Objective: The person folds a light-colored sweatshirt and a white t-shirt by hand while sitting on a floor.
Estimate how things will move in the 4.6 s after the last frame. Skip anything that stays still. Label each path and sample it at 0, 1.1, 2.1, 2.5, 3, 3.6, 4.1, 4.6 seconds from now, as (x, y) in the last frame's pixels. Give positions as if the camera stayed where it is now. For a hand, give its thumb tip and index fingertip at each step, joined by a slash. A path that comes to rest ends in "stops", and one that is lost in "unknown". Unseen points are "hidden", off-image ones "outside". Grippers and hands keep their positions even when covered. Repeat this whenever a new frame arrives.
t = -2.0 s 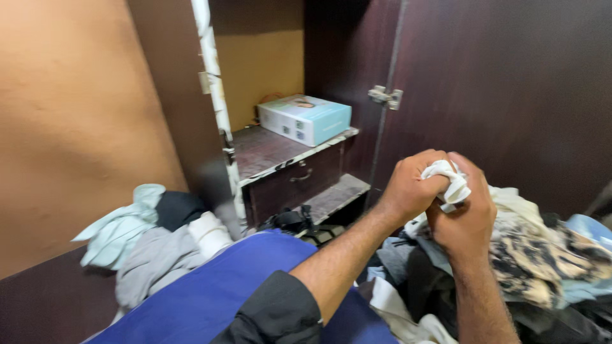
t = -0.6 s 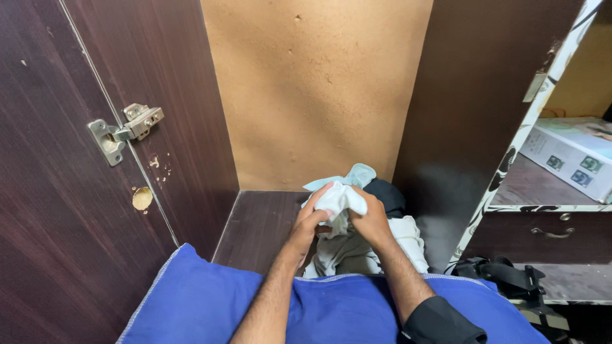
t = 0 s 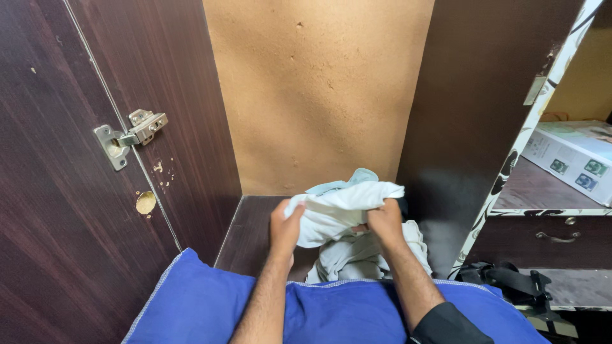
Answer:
white t-shirt: (335, 210) (334, 234) (314, 240) (326, 238) (322, 219) (338, 239) (287, 232) (298, 224)
left hand: (305, 207)/(309, 203) (333, 220)/(332, 216) (298, 201)/(313, 201) (316, 210)/(329, 208) (237, 192)/(248, 185) (329, 221)/(319, 187) (270, 190)/(276, 185) (266, 192)/(272, 187)
right hand: (368, 205)/(358, 192) (356, 204)/(347, 201) (339, 208)/(339, 198) (338, 208)/(339, 209) (393, 187)/(387, 184) (352, 198)/(345, 194) (343, 239)/(338, 234) (339, 228)/(333, 226)

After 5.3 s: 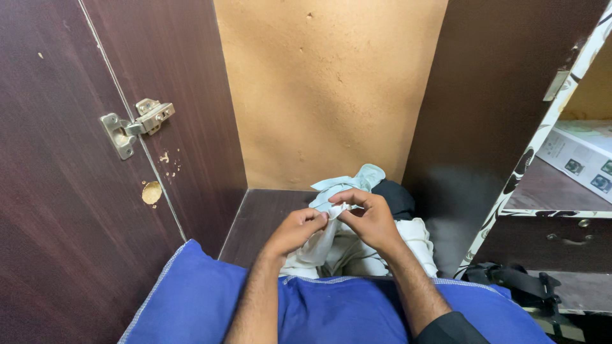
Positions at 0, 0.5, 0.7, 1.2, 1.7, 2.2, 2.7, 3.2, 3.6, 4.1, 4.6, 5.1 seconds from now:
white t-shirt: (320, 241) (337, 242) (323, 231) (308, 222) (331, 226) (339, 229) (304, 219) (329, 212) (323, 223) (336, 207) (320, 209) (311, 231)
left hand: (326, 217)/(327, 226) (333, 236)/(333, 249) (312, 206)/(314, 213) (296, 185)/(305, 180) (298, 196)/(297, 188) (325, 210)/(333, 210) (285, 185)/(285, 165) (305, 207)/(286, 176) (283, 206)/(272, 195) (348, 226)/(337, 202) (270, 191)/(271, 185) (313, 196)/(311, 191)
right hand: (337, 211)/(333, 203) (361, 208)/(361, 218) (362, 203)/(362, 212) (329, 216)/(323, 217) (350, 197)/(339, 198) (360, 193)/(353, 189) (326, 227)/(329, 248) (364, 188)/(355, 190) (376, 186)/(374, 192) (361, 187)/(352, 182) (374, 177)/(369, 171) (345, 205)/(351, 190)

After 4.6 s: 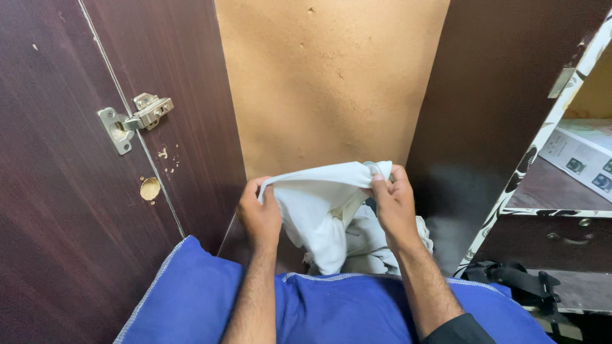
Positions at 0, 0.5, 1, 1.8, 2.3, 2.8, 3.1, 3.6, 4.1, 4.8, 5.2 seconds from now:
white t-shirt: (320, 205) (311, 228) (316, 227) (313, 209) (325, 231) (340, 239) (325, 177) (305, 213) (310, 208) (321, 236) (334, 240)
left hand: (270, 187)/(271, 182) (313, 193)/(311, 188) (317, 190)/(317, 201) (198, 166)/(211, 167) (239, 177)/(240, 183) (242, 183)/(255, 204) (221, 156)/(241, 156) (234, 188)/(241, 190) (222, 177)/(229, 184) (253, 201)/(255, 212) (331, 193)/(337, 213)
right hand: (375, 174)/(371, 167) (346, 202)/(351, 186) (339, 210)/(341, 206) (417, 171)/(419, 165) (405, 199)/(412, 193) (436, 194)/(430, 196) (403, 160)/(402, 161) (402, 202)/(403, 194) (416, 180)/(415, 178) (399, 196)/(408, 203) (335, 200)/(328, 203)

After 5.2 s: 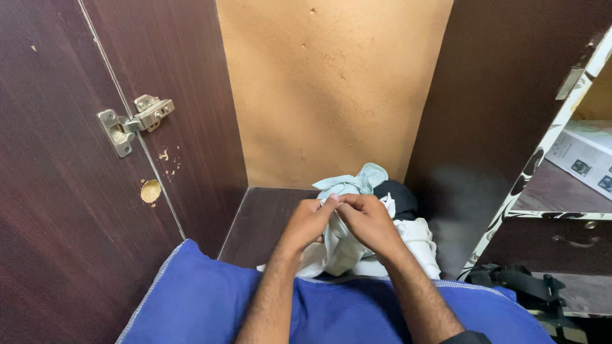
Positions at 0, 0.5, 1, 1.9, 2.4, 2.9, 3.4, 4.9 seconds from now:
white t-shirt: (337, 244) (316, 207) (316, 227) (322, 220) (332, 229) (312, 150) (317, 217) (311, 229)
left hand: (334, 197)/(340, 217) (289, 173)/(306, 173) (294, 175)/(314, 184) (278, 183)/(283, 185) (276, 201)/(287, 214) (286, 164)/(292, 159) (287, 200)/(276, 186) (294, 208)/(289, 199)
right hand: (338, 204)/(331, 206) (344, 212)/(337, 206) (331, 227)/(327, 188) (366, 185)/(375, 179) (379, 191)/(376, 202) (388, 166)/(380, 163) (369, 193)/(378, 189) (356, 203)/(351, 204)

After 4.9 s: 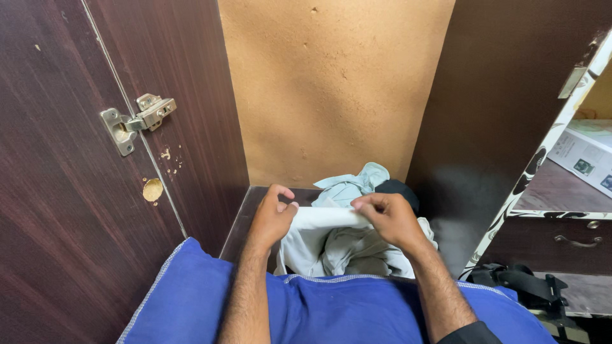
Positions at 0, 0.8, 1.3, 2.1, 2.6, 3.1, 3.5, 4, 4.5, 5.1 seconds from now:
left hand: (296, 207)/(291, 198) (312, 224)/(306, 217) (308, 208)/(308, 204) (299, 204)/(298, 203) (295, 207)/(293, 201) (308, 227)/(307, 206) (300, 214)/(295, 206) (296, 203)/(296, 201) (309, 229)/(297, 204) (312, 218)/(307, 219)
right hand: (359, 201)/(353, 202) (360, 207)/(361, 216) (363, 205)/(364, 197) (351, 223)/(355, 212) (357, 211)/(358, 210) (361, 203)/(359, 208) (365, 201)/(358, 204) (351, 217)/(355, 202) (363, 208)/(363, 199) (356, 208)/(355, 203)

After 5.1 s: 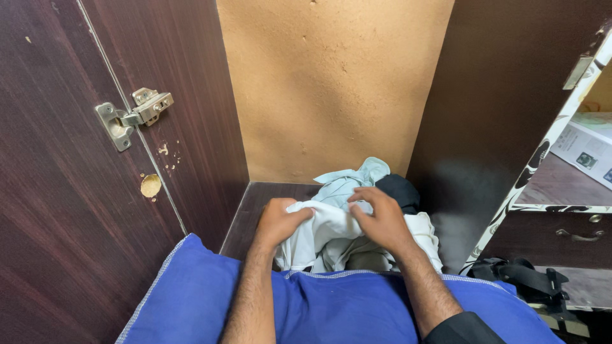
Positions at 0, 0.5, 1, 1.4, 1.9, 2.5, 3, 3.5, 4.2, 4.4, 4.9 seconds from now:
white t-shirt: (318, 226) (317, 227) (317, 225) (323, 219) (325, 227) (326, 227) (334, 227) (335, 225) (331, 219) (323, 219) (341, 231)
left hand: (311, 213)/(306, 214) (314, 208)/(301, 201) (305, 200)/(296, 185) (299, 193)/(293, 176) (290, 201)/(296, 179) (294, 213)/(294, 206) (308, 215)/(304, 211) (310, 218)/(307, 210) (294, 193)/(291, 187) (282, 187)/(278, 180) (335, 205)/(325, 177)
right hand: (355, 203)/(354, 197) (339, 213)/(336, 205) (352, 217)/(354, 203) (360, 198)/(367, 187) (367, 207)/(360, 182) (368, 200)/(358, 192) (371, 200)/(360, 188) (375, 199)/(373, 176) (368, 191)/(372, 175) (374, 190)/(375, 169) (340, 204)/(335, 188)

